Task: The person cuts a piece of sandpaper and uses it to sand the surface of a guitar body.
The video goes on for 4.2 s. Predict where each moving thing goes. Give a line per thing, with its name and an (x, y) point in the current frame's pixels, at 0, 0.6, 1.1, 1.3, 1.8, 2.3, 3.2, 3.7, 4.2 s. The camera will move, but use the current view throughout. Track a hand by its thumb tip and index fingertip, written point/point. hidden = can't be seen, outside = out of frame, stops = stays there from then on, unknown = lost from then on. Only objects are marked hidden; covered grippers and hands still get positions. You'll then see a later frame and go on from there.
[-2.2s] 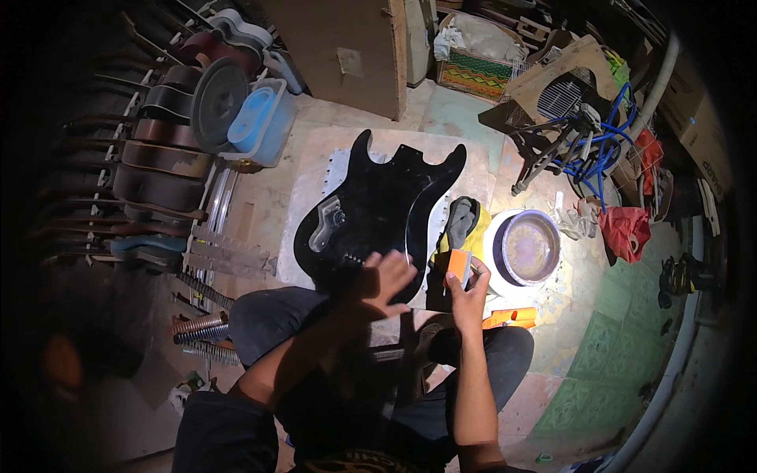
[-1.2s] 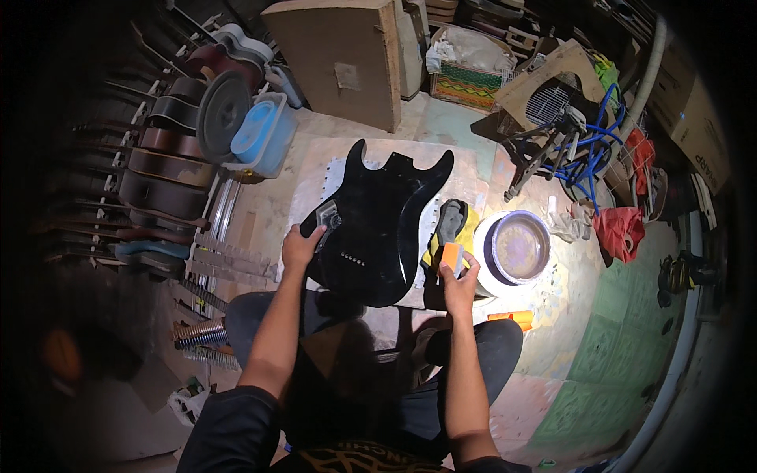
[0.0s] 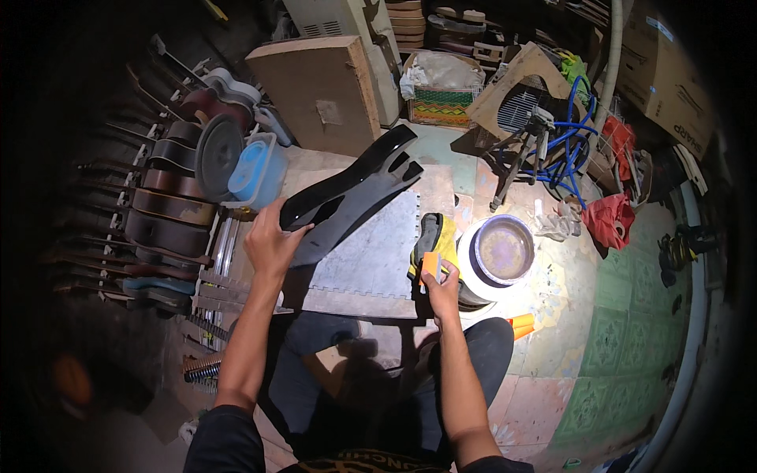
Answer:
black electric guitar body: (345, 201) (355, 242) (360, 245) (362, 246) (363, 243) (365, 245) (372, 255) (377, 258) (370, 257)
orange sanding block with sandpaper: (431, 267) (446, 270) (416, 285) (413, 292) (413, 291) (455, 315) (409, 229) (494, 263) (446, 275)
yellow and grey cloth: (434, 239) (434, 239) (434, 239) (434, 239) (431, 264) (423, 327) (312, 198) stops
left hand: (307, 224)/(284, 199) (332, 299)/(337, 268) (352, 311)/(358, 277) (357, 311)/(364, 279) (365, 305)/(371, 277) (375, 303)/(382, 280) (322, 244)/(303, 243) (317, 263)/(301, 264) (325, 290)/(309, 281)
right hand: (423, 272)/(441, 262) (440, 268)/(456, 264) (411, 294)/(428, 274) (409, 303)/(424, 281) (416, 302)/(425, 277) (445, 329)/(453, 301) (403, 236)/(411, 219) (503, 262)/(489, 255) (462, 270)/(439, 266)

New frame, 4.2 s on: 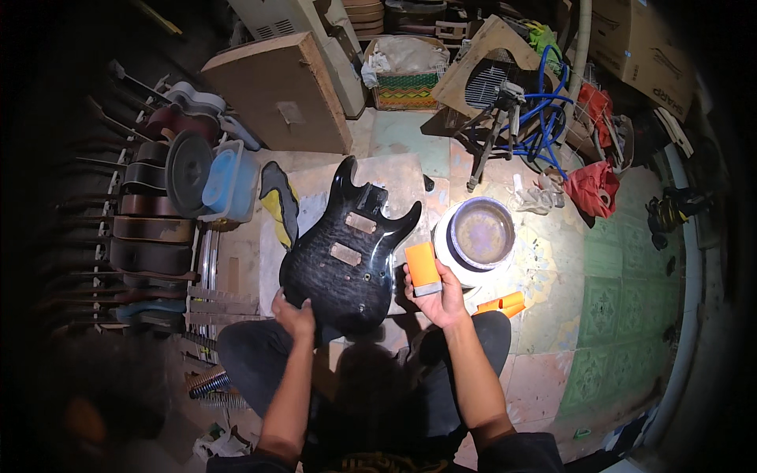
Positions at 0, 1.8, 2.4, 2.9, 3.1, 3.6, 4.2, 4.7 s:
orange sanding block with sandpaper: (422, 267) (370, 353) (385, 330) (491, 228) (484, 232) (485, 221) (406, 222) (407, 224)
left hand: (306, 294)/(288, 287) (350, 365)/(356, 341) (379, 339)/(367, 317) (340, 255)/(311, 233) (334, 256)/(304, 232) (334, 265)/(301, 247) (362, 264)/(324, 241) (363, 265)/(326, 240)
right hand: (438, 260)/(414, 258) (367, 375)/(380, 342) (377, 352)/(392, 311) (489, 235)/(494, 216) (488, 237)/(487, 225) (482, 230)/(488, 210) (412, 237)/(403, 213) (417, 237)/(405, 212)

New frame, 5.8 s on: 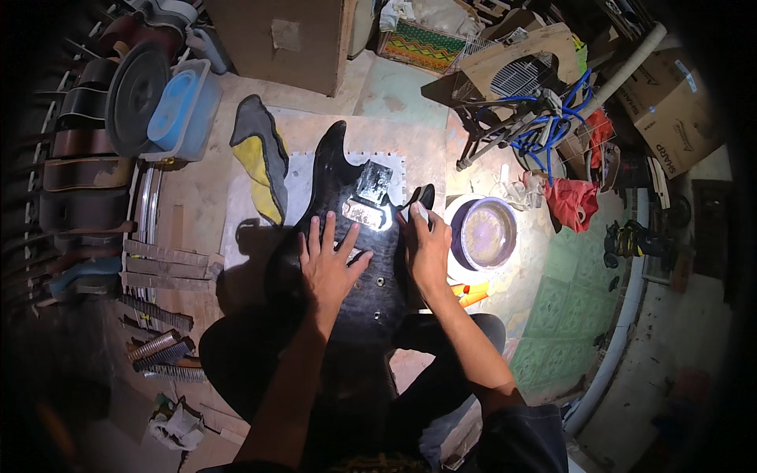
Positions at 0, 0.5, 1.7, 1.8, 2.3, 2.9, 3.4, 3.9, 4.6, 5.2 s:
black electric guitar body: (351, 248) (355, 248) (350, 251) (350, 252) (349, 252) (347, 253) (357, 260) (338, 257) (334, 285) (343, 284)
orange sanding block with sandpaper: (416, 213) (441, 190) (405, 199) (406, 203) (394, 243) (403, 211) (447, 269) (401, 262) (398, 298) (403, 308)
low square work table: (335, 208) (335, 208) (335, 208) (335, 208) (335, 208) (335, 208) (335, 208) (335, 208) (335, 208) (326, 224)
left hand: (365, 254)/(358, 224) (367, 256)/(359, 226) (368, 253)/(359, 226) (367, 252)/(360, 225) (354, 249)/(356, 223) (355, 246)/(360, 216) (342, 241)/(350, 211) (266, 237)/(233, 218) (272, 251)/(225, 235) (229, 242)/(201, 245)
right hand: (418, 232)/(417, 200) (435, 215)/(436, 186) (405, 230)/(401, 201) (404, 233)/(401, 205) (396, 260)/(388, 234) (402, 227)/(409, 200) (441, 265)/(452, 256) (402, 267)/(409, 261) (395, 297)/(408, 290) (405, 307)/(411, 304)

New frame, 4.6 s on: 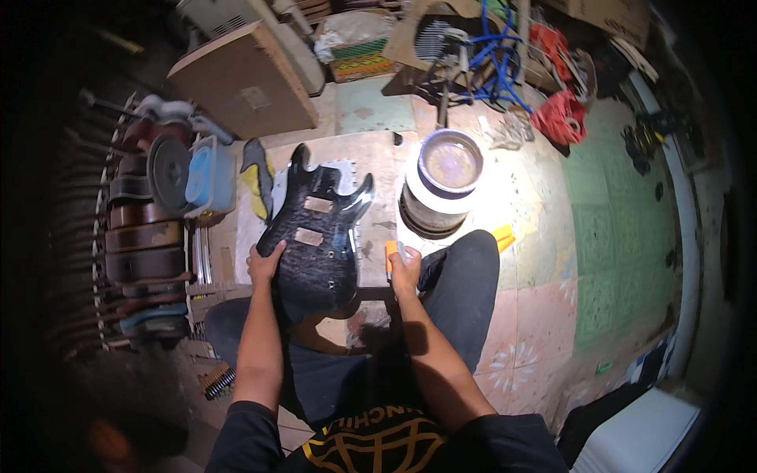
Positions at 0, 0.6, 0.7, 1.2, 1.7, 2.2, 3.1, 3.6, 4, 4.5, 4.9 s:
black electric guitar body: (312, 240) (315, 235) (315, 235) (315, 235) (315, 235) (315, 235) (315, 235) (323, 249) (325, 247) (324, 252) (331, 245)
orange sanding block with sandpaper: (396, 255) (403, 262) (395, 262) (410, 221) (431, 166) (461, 188) (421, 198) (422, 223) (429, 238) (428, 234) (425, 221)
low square work table: (322, 210) (324, 217) (321, 218) (323, 212) (335, 210) (352, 200) (326, 233) (332, 224) stops
left hand: (281, 243)/(251, 246) (259, 256)/(241, 267) (259, 259)/(239, 270) (279, 280)/(258, 293) (320, 290)/(313, 306) (295, 247)/(297, 270) (295, 290)/(307, 306) (300, 261)/(296, 266) (307, 253)/(292, 254) (310, 251)/(297, 253) (311, 247)/(298, 250)
right hand: (390, 254)/(405, 247) (399, 258)/(413, 259) (395, 258)/(409, 258) (408, 218)/(419, 217) (427, 166)/(426, 170) (463, 181)/(453, 178) (425, 189)/(416, 190) (427, 211)/(418, 213) (432, 231)/(423, 233) (432, 228)/(422, 228) (422, 219)/(428, 216)

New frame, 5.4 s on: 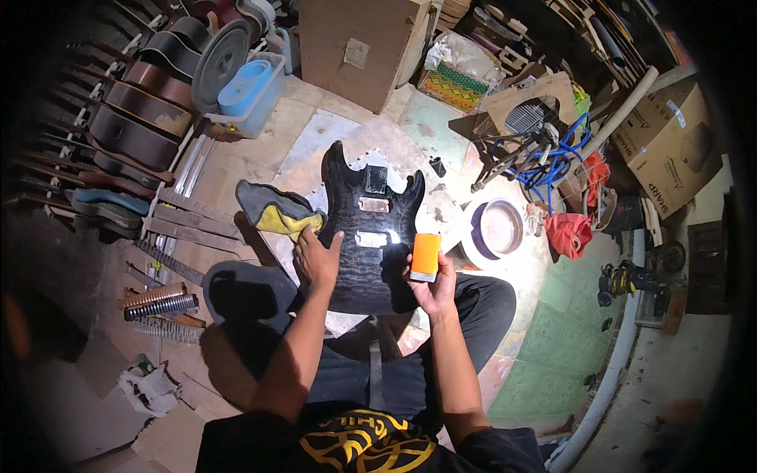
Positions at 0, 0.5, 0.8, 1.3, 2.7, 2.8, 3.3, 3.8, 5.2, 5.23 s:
orange sanding block with sandpaper: (425, 257) (404, 253) (426, 189) (414, 210) (402, 236) (402, 216) (403, 205) (405, 249) (402, 209) (401, 223)
left hand: (342, 236)/(313, 225) (384, 253)/(376, 234) (368, 235)/(351, 204) stops
right hand: (440, 254)/(424, 241) (405, 251)/(405, 235) (419, 210)/(422, 187) (412, 222)/(410, 199) (399, 245)/(395, 222) (400, 234)/(396, 210) (399, 226)/(398, 202) (399, 258)/(396, 236) (397, 235)/(398, 213) (396, 246)/(396, 224)

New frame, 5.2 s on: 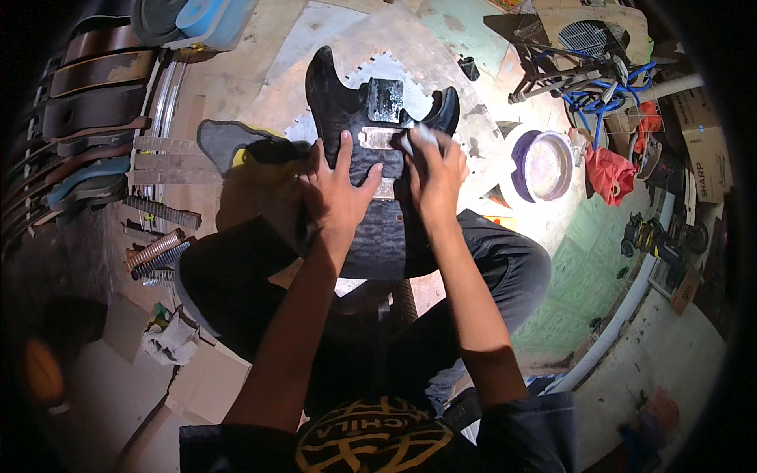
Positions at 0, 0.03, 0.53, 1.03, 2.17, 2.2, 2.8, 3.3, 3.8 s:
orange sanding block with sandpaper: (420, 138) (419, 158) (415, 202) (415, 126) (418, 148) (418, 164) (418, 138) (419, 155) (417, 139)
right hand: (412, 173)/(414, 146) (411, 188)/(411, 162) (410, 209)/(405, 186) (410, 146)/(408, 120) (412, 172)/(411, 143) (412, 179)/(411, 150) (410, 163)/(411, 137) (411, 171)/(414, 145) (409, 162)/(409, 135)

